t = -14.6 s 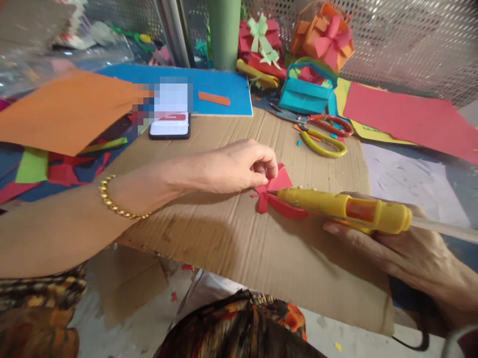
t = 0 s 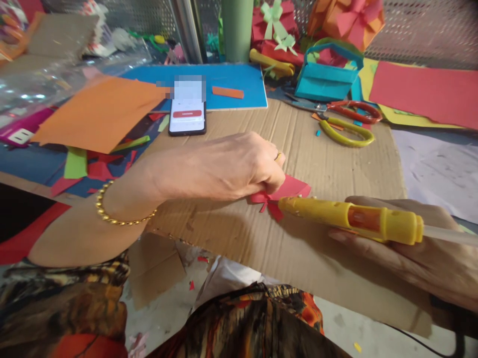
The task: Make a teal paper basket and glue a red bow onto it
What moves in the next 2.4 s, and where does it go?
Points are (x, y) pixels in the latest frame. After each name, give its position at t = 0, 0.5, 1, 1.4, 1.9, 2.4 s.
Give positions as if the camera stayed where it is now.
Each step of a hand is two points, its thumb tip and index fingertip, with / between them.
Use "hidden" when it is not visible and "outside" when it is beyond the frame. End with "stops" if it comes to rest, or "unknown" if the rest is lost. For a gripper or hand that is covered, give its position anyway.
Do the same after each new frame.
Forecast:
yellow hot glue gun: hidden hidden (354, 218) (368, 217) (353, 215) (351, 218)
left hand: (267, 180)/(252, 198) (268, 182)/(254, 202) (260, 182)/(248, 202) (261, 182)/(246, 203) (270, 171)/(272, 190) (253, 164)/(244, 176)

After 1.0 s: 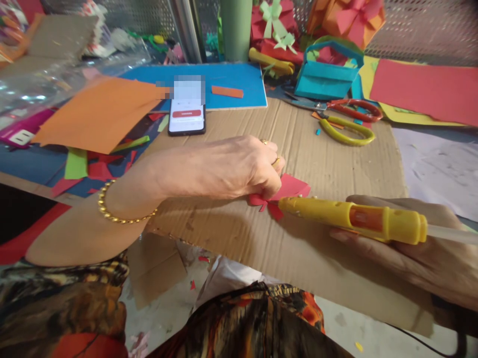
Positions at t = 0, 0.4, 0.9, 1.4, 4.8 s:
yellow hot glue gun: (355, 218) (370, 216) (354, 215) (352, 217) hidden
left hand: (260, 182)/(249, 201) (261, 181)/(246, 203) (270, 170)/(272, 190) (253, 164)/(244, 175) (255, 164)/(244, 178)
right hand: (361, 243)/(351, 237) (350, 231)/(345, 241) (348, 229)/(354, 244) (341, 230)/(345, 237) unknown

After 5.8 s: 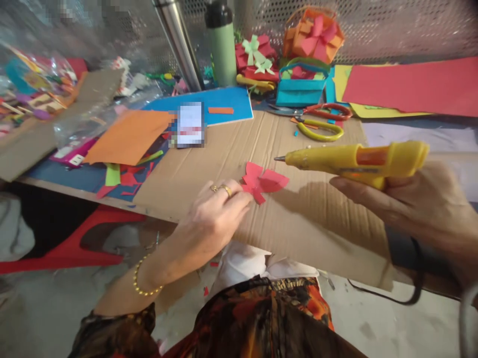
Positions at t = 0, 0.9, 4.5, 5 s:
yellow hot glue gun: hidden (406, 98) (384, 131) (372, 138)
red paper bow: (261, 182) (254, 179) (290, 174) (292, 178)
left hand: (243, 203)/(249, 210) (238, 153)/(232, 160) (271, 177)/(267, 180) (275, 171)/(271, 182)

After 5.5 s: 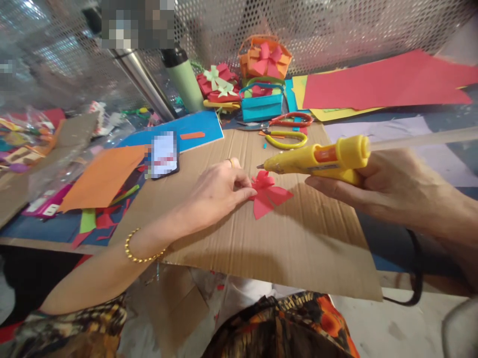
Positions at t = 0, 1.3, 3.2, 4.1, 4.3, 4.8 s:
left hand: (250, 189)/(247, 196) (247, 189)/(243, 198) (239, 179)/(252, 193) (249, 194)/(252, 192) (249, 192)/(255, 193) (249, 192)/(258, 192)

